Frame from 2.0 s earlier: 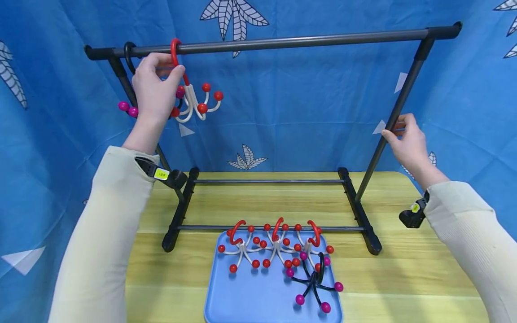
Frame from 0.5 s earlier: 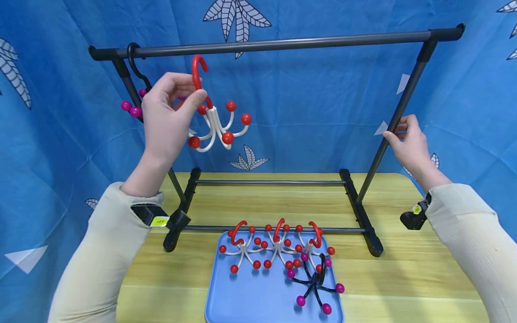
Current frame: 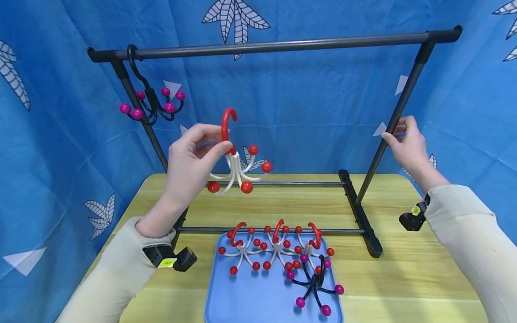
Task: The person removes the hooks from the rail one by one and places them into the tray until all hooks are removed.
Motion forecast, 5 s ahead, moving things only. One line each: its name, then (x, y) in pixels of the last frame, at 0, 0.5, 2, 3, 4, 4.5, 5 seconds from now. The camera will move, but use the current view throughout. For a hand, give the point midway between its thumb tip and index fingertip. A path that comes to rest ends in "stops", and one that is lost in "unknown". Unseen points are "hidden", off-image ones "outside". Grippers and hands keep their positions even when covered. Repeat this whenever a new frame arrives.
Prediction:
white multi-prong hanger with red hook and red balls: (234, 161) (250, 199) (275, 274) (278, 279) (280, 283) stops
left hand: (232, 139) (251, 184) (277, 269) (281, 277) (282, 280) (282, 281) (283, 284)

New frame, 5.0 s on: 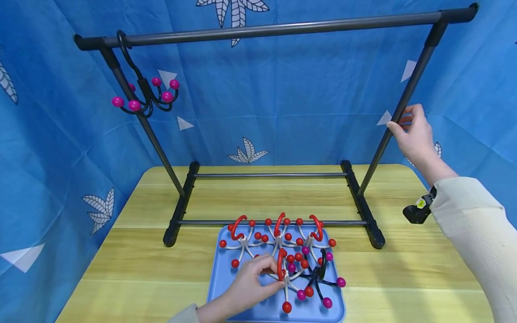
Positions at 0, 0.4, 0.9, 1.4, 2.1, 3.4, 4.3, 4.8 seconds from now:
black multi-prong hanger with magenta balls: (145, 88) (145, 88) (145, 88) (145, 88) (143, 87) (150, 89) (176, 142) (200, 176)
left hand: (285, 279) (285, 279) (232, 193) (169, 109) (125, 48) (128, 46) (158, 110) (185, 149)

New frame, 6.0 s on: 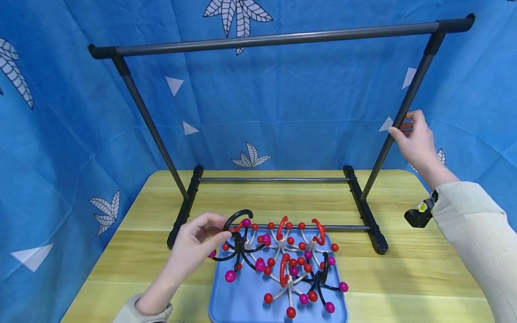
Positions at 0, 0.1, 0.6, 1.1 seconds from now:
black multi-prong hanger with magenta balls: (239, 244) (242, 250) (242, 262) (244, 270)
left hand: (232, 228) (235, 234) (239, 253) (243, 265)

